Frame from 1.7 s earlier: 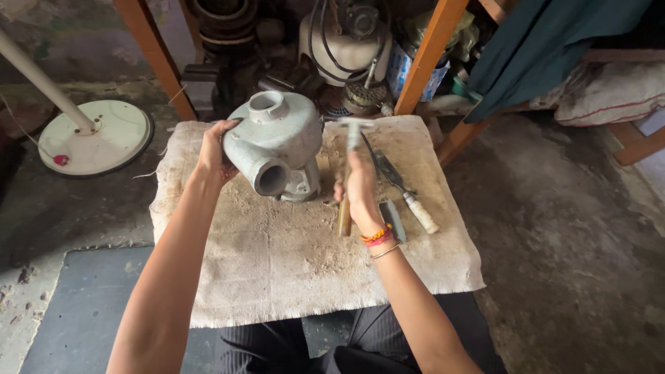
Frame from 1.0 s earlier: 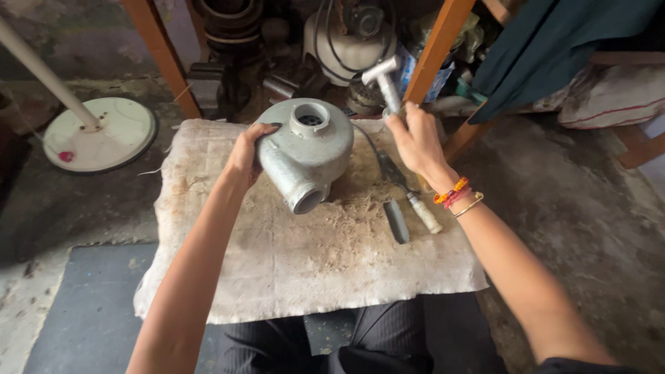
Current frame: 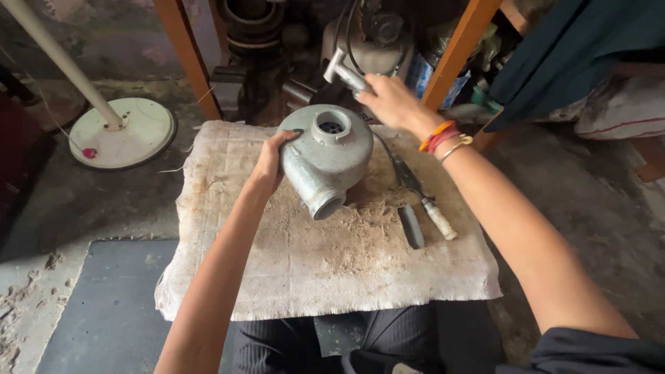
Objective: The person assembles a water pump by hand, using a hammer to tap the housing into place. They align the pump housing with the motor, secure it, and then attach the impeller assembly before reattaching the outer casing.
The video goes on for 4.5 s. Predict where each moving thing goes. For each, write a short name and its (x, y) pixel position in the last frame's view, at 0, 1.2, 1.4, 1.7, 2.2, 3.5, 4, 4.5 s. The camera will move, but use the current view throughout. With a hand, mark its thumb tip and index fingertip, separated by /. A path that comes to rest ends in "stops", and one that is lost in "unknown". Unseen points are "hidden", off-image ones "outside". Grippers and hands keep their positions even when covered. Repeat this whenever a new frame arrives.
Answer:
gray metal pump with motor and handle: (325, 155) (326, 154) (325, 154) (325, 155) (324, 155) (291, 154) (304, 172) (319, 170)
hammer with wooden handle: (371, 91) (372, 96) (385, 106) (409, 134) (413, 209) hidden (416, 210) (416, 210)
left hand: (293, 130)/(306, 138) (294, 131)/(306, 139) (295, 131)/(306, 141) (293, 131)/(304, 138) (293, 132)/(305, 139) (250, 142)/(245, 135) (280, 191)/(280, 175) (293, 196)/(286, 173)
right hand: (359, 104)/(366, 101) (359, 96)/(360, 87) (377, 114)/(378, 111) (401, 134)/(401, 133) (402, 197)/(407, 183) (308, 124)/(306, 131) (330, 149)/(326, 146) (356, 166)/(344, 138)

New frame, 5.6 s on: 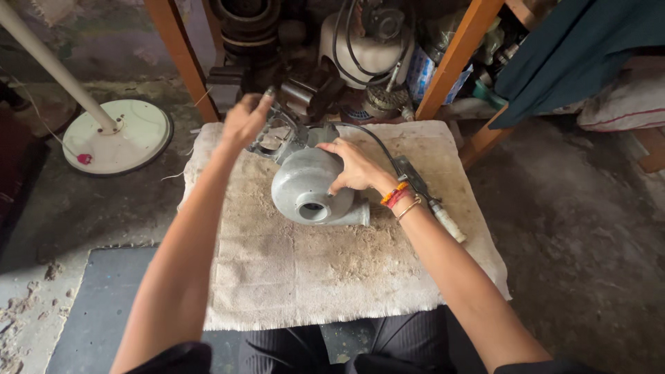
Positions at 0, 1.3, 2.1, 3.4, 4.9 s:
gray metal pump with motor and handle: (311, 171) (310, 184) (302, 205) (344, 184) (330, 166)
left hand: (274, 89)/(263, 92) (242, 142)/(243, 143) (203, 184)/(264, 188) (286, 108)/(332, 143) (266, 128)/(280, 137)
right hand: (329, 194)/(315, 146) (357, 156)/(328, 159) (348, 175)/(330, 172) (396, 198)/(383, 180) (378, 150)/(371, 147)

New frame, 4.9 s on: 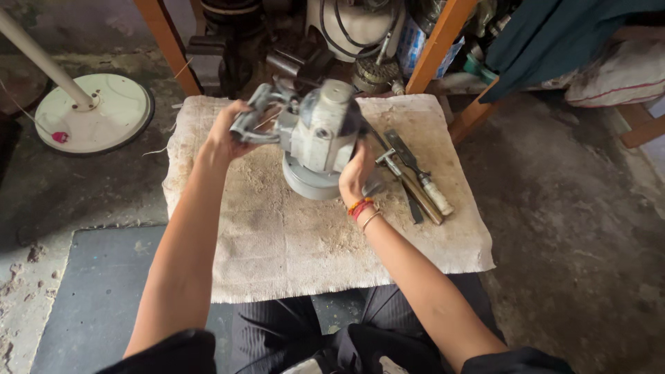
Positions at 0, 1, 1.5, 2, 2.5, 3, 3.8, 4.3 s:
hammer with wooden handle: (410, 186) (410, 186) (412, 186) (436, 179) stops
left hand: (252, 103)/(267, 113) (249, 114)/(260, 110) (243, 119)/(257, 117) (238, 136)/(249, 132) (242, 136)/(253, 132) (241, 138)/(252, 134) stops
right hand: (368, 126)/(361, 122) (404, 134)/(397, 123) (400, 178)/(404, 167) (424, 168)/(433, 168) (387, 180)/(384, 177) (399, 181)/(391, 176) (359, 163)/(361, 160) (351, 169)/(356, 166)

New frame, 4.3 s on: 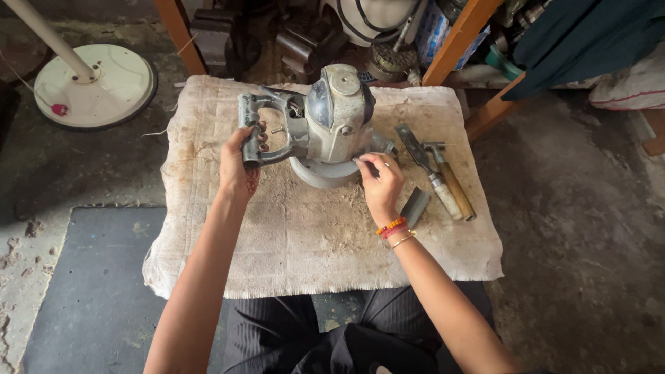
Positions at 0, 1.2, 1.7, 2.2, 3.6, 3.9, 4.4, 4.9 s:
right hand: (358, 161)/(364, 158) (369, 162)/(372, 136) (364, 170)/(360, 160) (363, 170)/(361, 159) (315, 169)/(318, 162) (315, 172)/(317, 164) (314, 170)/(311, 160) (357, 175)/(364, 168)

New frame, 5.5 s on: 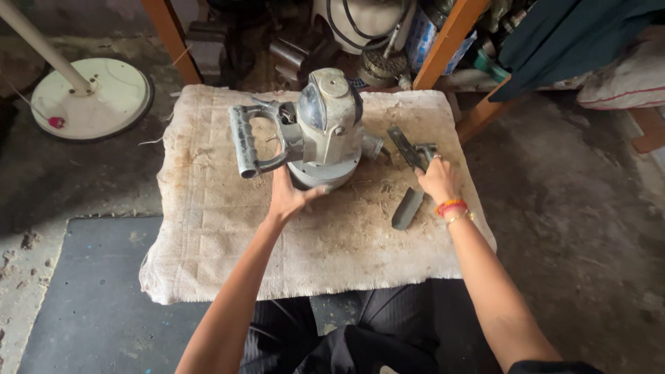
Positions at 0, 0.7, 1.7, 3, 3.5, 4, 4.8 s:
hammer with wooden handle: (441, 177) (415, 151) (427, 121) (317, 199) (315, 216) (425, 159) (427, 161)
left hand: (327, 190)/(286, 142) (326, 186)/(285, 140) (330, 193)/(288, 141) (325, 191)/(283, 146) (325, 188)/(281, 146) (332, 194)/(284, 145) (269, 143)/(274, 130)
right hand: (415, 168)/(432, 162) (403, 147)/(415, 133) (414, 135)/(416, 139) (312, 202)/(317, 187) (304, 211)/(309, 201) (415, 163)/(432, 149) (388, 176)/(391, 171)

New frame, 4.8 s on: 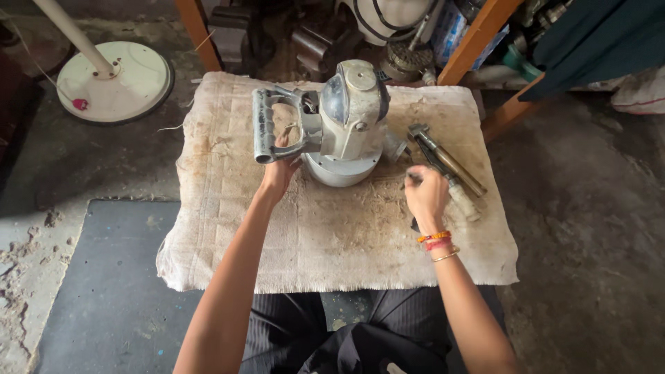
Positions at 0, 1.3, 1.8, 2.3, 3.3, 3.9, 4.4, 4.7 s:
left hand: (286, 133)/(291, 121) (316, 143)/(316, 129) (314, 142)/(321, 133) (309, 137)/(317, 130) (354, 183)/(303, 137) (346, 178)/(306, 138) (261, 122)/(270, 127) (277, 121)/(273, 129)
right hand: (405, 173)/(408, 168) (345, 172)/(342, 163) (341, 172)/(337, 164) (362, 157)/(365, 151) (347, 116)/(378, 51) (350, 170)/(351, 164) (359, 144)/(398, 72) (351, 131)/(373, 71)

